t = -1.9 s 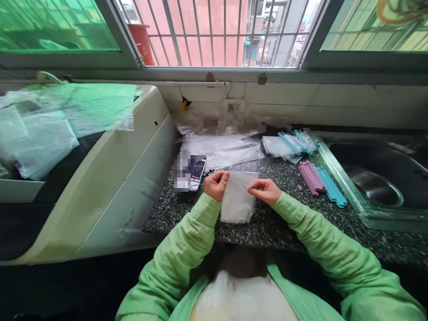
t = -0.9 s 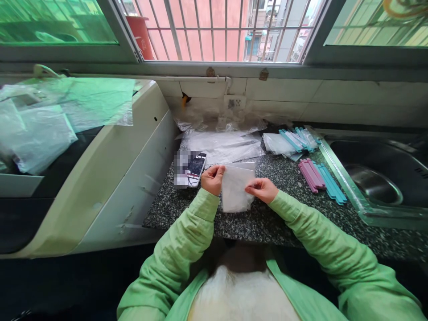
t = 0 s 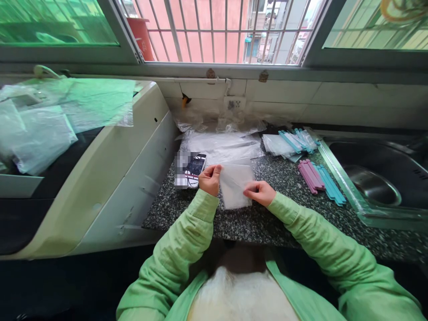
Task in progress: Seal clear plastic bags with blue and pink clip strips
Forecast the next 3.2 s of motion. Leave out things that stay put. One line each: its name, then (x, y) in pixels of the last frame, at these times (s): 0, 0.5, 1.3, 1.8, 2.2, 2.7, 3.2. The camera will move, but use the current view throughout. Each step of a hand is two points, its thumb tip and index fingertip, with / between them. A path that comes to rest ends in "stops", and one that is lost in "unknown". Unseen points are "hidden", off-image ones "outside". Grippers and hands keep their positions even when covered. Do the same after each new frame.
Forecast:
small folded clear plastic bag: (236, 186) (235, 184) (241, 200) (244, 198) (243, 199) stops
blue clip strip: hidden hidden hidden hidden (331, 187) (333, 183) (256, 175)
left hand: (220, 164)/(223, 169) (217, 163)/(219, 167) (237, 171)/(233, 180) (246, 180)/(242, 184) stops
right hand: (241, 192)/(246, 195) (242, 199)/(243, 201) (251, 178)/(254, 180) (260, 173)/(261, 172) (337, 182)/(339, 183) (335, 184)/(340, 187) (265, 179)/(267, 178)

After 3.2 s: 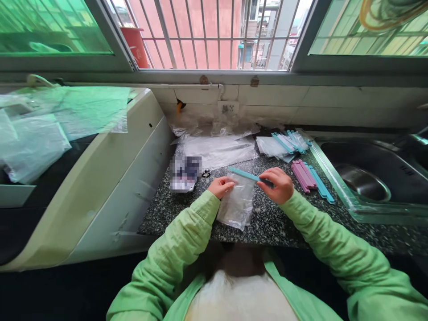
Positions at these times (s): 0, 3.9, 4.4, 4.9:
blue clip strip: (250, 177) (261, 177) (258, 179) (257, 181)

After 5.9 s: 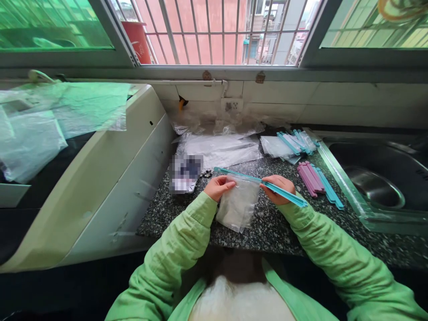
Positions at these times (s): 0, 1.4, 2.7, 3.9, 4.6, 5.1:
blue clip strip: (261, 182) (252, 185) (240, 187) (240, 181) (241, 188) (241, 188)
right hand: (261, 185)/(260, 181) (261, 189)/(258, 182) (258, 191)/(252, 184) (258, 185)/(253, 179) (253, 194)/(254, 193) (253, 194)/(255, 195)

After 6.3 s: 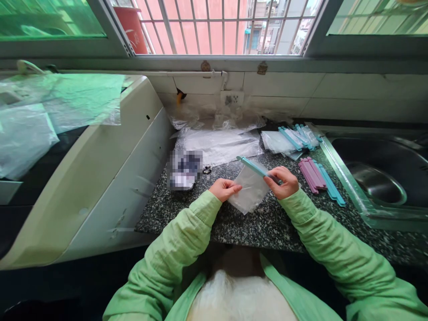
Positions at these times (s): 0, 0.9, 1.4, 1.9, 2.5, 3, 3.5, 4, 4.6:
small folded clear plastic bag: (249, 188) (254, 184) (248, 192) (247, 194) (244, 210) (245, 194) (244, 188) (243, 184) (241, 181)
blue clip strip: (257, 169) (261, 162) (258, 171) (254, 174) (244, 184) (241, 173) (239, 170) (236, 166) (233, 163)
left hand: (246, 188)/(235, 195) (244, 184)/(237, 197) (244, 189)/(238, 195) (244, 190)/(238, 195) (243, 186)/(236, 184) (235, 176)/(229, 175) (232, 174)/(227, 173) (228, 171)/(222, 169) (224, 169)/(219, 167)
right hand: (264, 176)/(267, 180) (270, 171)/(272, 175) (265, 177)/(265, 179) (262, 180)/(263, 181) (255, 188)/(256, 189) (252, 188)/(256, 190) (253, 188)/(254, 190) (251, 191)/(254, 193) (250, 194)/(254, 195)

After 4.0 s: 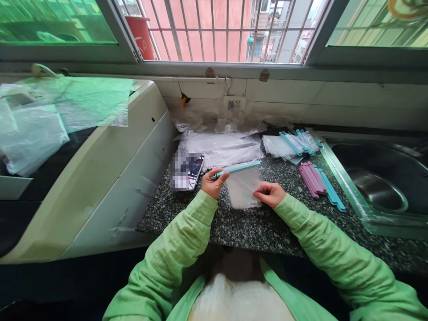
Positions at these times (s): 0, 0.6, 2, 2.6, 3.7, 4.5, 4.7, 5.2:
small folded clear plastic bag: (244, 186) (243, 183) (242, 196) (272, 146) stops
blue clip strip: (237, 169) (235, 165) (243, 175) (284, 140) (285, 145) stops
large clear plastic bag: hidden hidden hidden hidden (220, 123) (208, 122) (209, 122) (240, 160)
left hand: (230, 174)/(224, 171) (226, 171)/(221, 170) (240, 179)/(235, 182) (261, 151)/(261, 155) (226, 129)/(226, 132) (187, 126)/(188, 127) (198, 121)/(198, 126) (251, 191)/(248, 194)
right hand: (252, 193)/(255, 196) (251, 197)/(255, 198) (259, 181)/(258, 177) (290, 151)/(291, 149) (266, 159)/(266, 157) (248, 171)/(250, 174) (248, 170)/(250, 173) (245, 189)/(247, 180)

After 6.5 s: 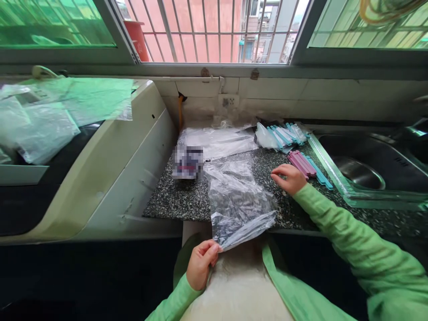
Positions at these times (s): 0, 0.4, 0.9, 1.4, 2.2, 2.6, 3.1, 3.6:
large clear plastic bag: (237, 202) (237, 201) (242, 200) (241, 202) (240, 207) (240, 188) (238, 178) (242, 178)
right hand: (270, 174)/(270, 174) (245, 162)/(247, 163) (253, 157)/(253, 158) (278, 190)/(276, 190) (276, 227)/(268, 228) (275, 201)/(274, 205) (254, 165)/(259, 171) (266, 164)/(265, 166)

